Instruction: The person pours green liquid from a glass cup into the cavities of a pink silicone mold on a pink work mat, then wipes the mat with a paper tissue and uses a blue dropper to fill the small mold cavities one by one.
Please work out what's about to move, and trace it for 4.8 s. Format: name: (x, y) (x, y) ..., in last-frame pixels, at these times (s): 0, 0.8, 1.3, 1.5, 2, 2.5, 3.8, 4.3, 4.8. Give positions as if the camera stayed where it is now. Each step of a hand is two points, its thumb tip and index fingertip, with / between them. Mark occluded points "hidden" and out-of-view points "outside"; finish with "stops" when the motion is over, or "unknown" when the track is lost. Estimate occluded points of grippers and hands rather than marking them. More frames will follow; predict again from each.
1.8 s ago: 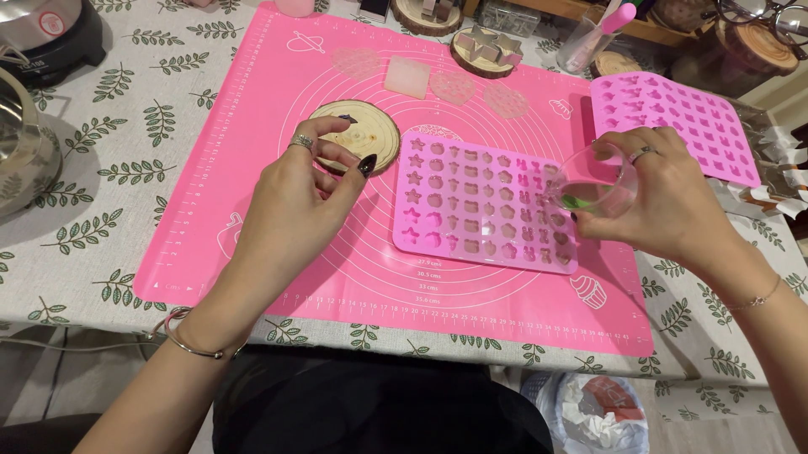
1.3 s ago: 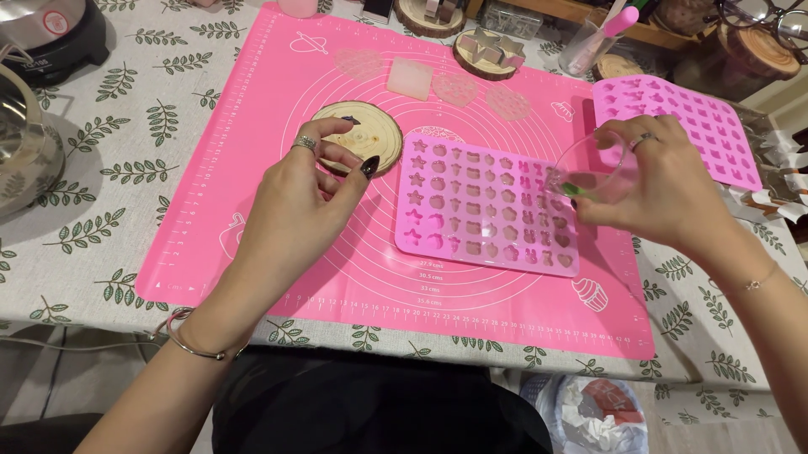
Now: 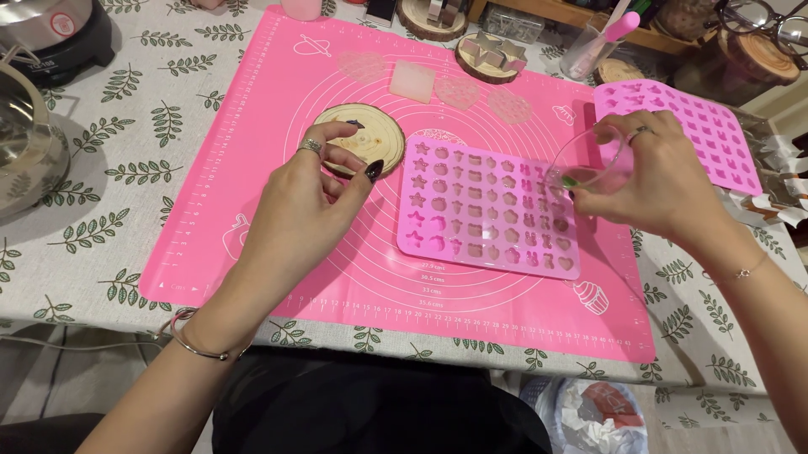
clear glass beaker: (590, 161) (586, 160) (579, 158) (578, 156) (575, 162) (571, 166) (502, 191) (492, 197) (490, 198)
right hand: (581, 196)/(606, 139) (577, 193)/(602, 137) (571, 188)/(597, 117) (571, 188)/(595, 121) (567, 190)/(591, 123) (571, 201)/(593, 133) (499, 224)/(498, 147) (491, 245)/(488, 155) (490, 243)/(486, 153)

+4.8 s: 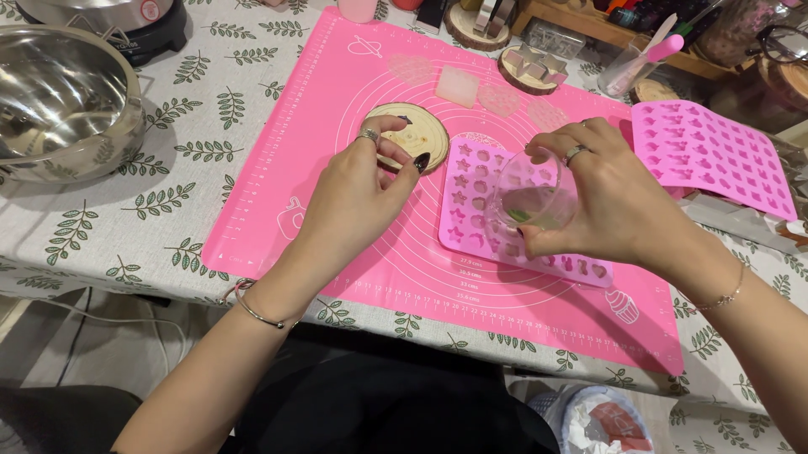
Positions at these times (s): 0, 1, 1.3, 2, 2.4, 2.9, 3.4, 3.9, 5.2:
clear glass beaker: (533, 197) (525, 197) (519, 194) (504, 193) (507, 194) (506, 205) (503, 212) (502, 214) (523, 218)
right hand: (530, 240)/(532, 154) (525, 242)/(526, 150) (519, 239)/(520, 151) (506, 240)/(504, 152) (508, 237)/(508, 151) (506, 247)/(505, 158) (504, 251)/(501, 164) (504, 253)/(501, 168) (522, 260)/(522, 171)

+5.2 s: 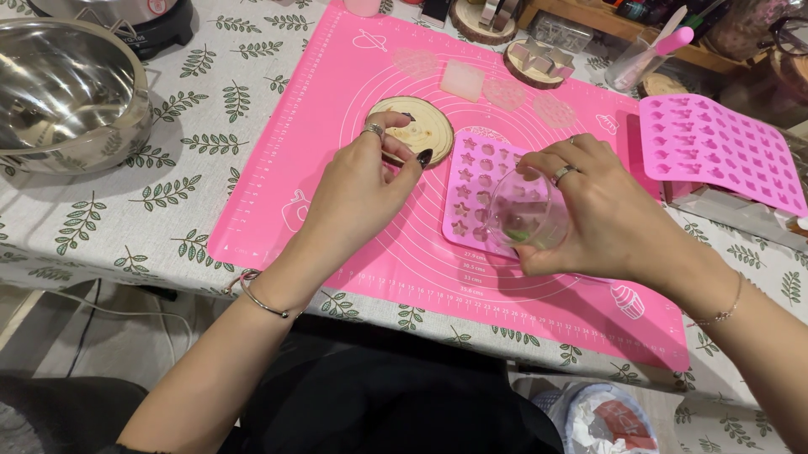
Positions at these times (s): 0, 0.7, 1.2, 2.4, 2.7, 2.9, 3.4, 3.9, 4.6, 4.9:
clear glass beaker: (528, 212) (538, 213) (545, 221) (732, 222) (730, 255) (719, 257) (704, 243) (699, 240) (636, 201) (620, 198)
right hand: (526, 254)/(528, 165) (539, 253)/(542, 167) (543, 263)/(546, 175) (737, 236)/(778, 176) (742, 266)/(784, 217) (735, 269)/(771, 227) (709, 254)/(756, 211) (707, 248)/(744, 198) (626, 233)/(650, 171) (618, 228)/(635, 171)

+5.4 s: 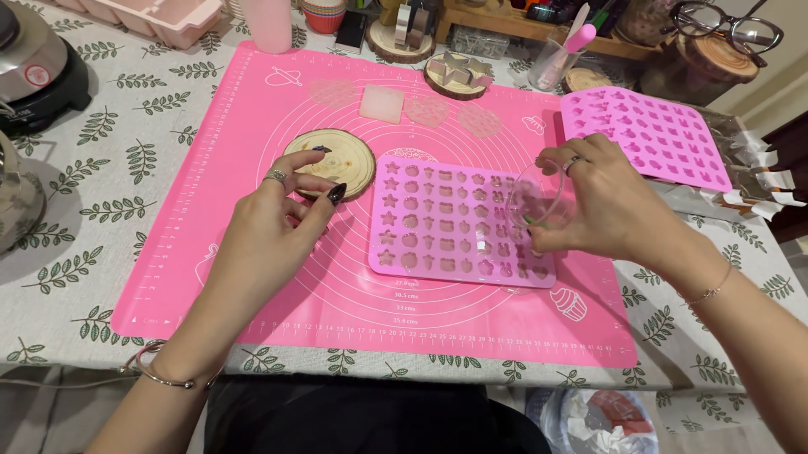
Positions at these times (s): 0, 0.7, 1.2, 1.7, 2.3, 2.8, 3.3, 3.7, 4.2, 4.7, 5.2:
clear glass beaker: (542, 201) (546, 198) (547, 214) (547, 215) (544, 215) (543, 213) (577, 206) (539, 133) (360, 87) (336, 9) (333, 7)
left hand: (328, 202)/(316, 159) (328, 201)/(315, 156) (327, 200)/(313, 155) (328, 200)/(314, 154) (328, 201)/(315, 155) (329, 200)/(315, 153) (329, 198)/(319, 155) (273, 180)/(265, 131) outside outside outside
right hand: (544, 230)/(549, 168) (546, 234)/(555, 168) (550, 248)/(556, 194) (550, 250)/(552, 184) (547, 248)/(549, 185) (547, 246)/(549, 182) (575, 224)/(581, 162) (553, 134)/(558, 75) (372, 96)/(368, 31) (342, 15)/outside (344, 11)/outside

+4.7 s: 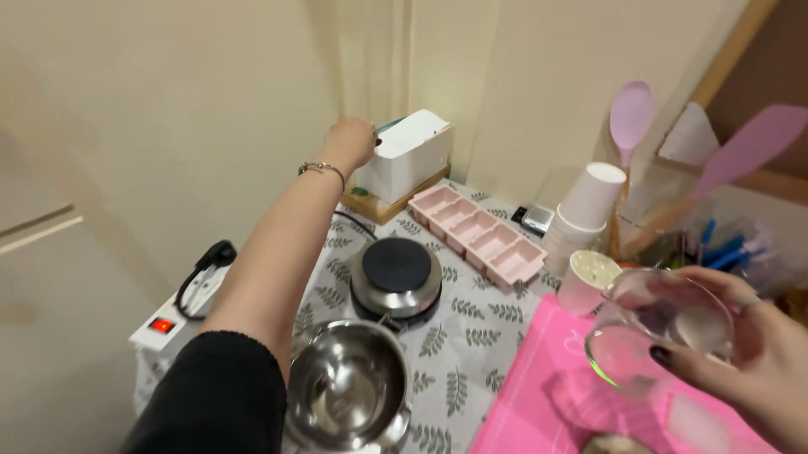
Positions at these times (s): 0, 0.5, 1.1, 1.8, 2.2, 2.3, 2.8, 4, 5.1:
clear glass beaker: (654, 333) (638, 313) (640, 319) (646, 310) (661, 315) (665, 333) outside outside outside
round wood slice coaster: (616, 445) (616, 445) (616, 445) (616, 445) (616, 445) (616, 445) (616, 445) (616, 445) (532, 326)
white paper tissue: (409, 132) (400, 116) (375, 105) (352, 32) (386, 6) (454, 90) outside outside outside
left hand: (365, 140)/(370, 140) (372, 149)/(359, 135) (335, 104)/(327, 98) outside/(298, 12) outside (412, 25)/(422, 40) outside outside (553, 374)/(516, 292)
right hand: (665, 349)/(668, 280) (658, 333)/(663, 264) (669, 340)/(665, 275) (674, 335)/(676, 270) (663, 329)/(679, 267) (657, 345)/(675, 275) outside outside (774, 370)/(782, 330)

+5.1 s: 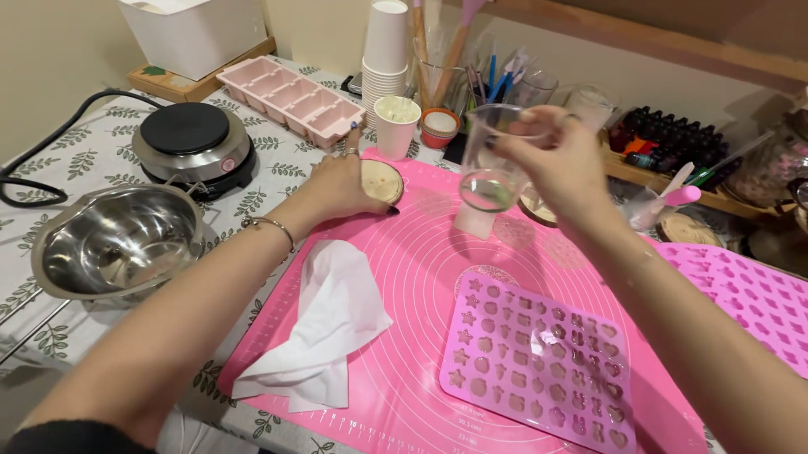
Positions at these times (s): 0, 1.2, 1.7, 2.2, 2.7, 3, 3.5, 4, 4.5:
clear glass beaker: (502, 158) (381, 175) stops
round wood slice coaster: (372, 183) (378, 199) stops
white paper tissue: (322, 328) (327, 327) (465, 391) outside outside outside outside outside outside
left hand: (386, 214)/(350, 150) (310, 327)/(294, 288) (363, 420)/(389, 376) unknown
right hand: (501, 143)/(519, 119) outside outside outside/(442, 438) outside outside outside outside/(552, 453) outside

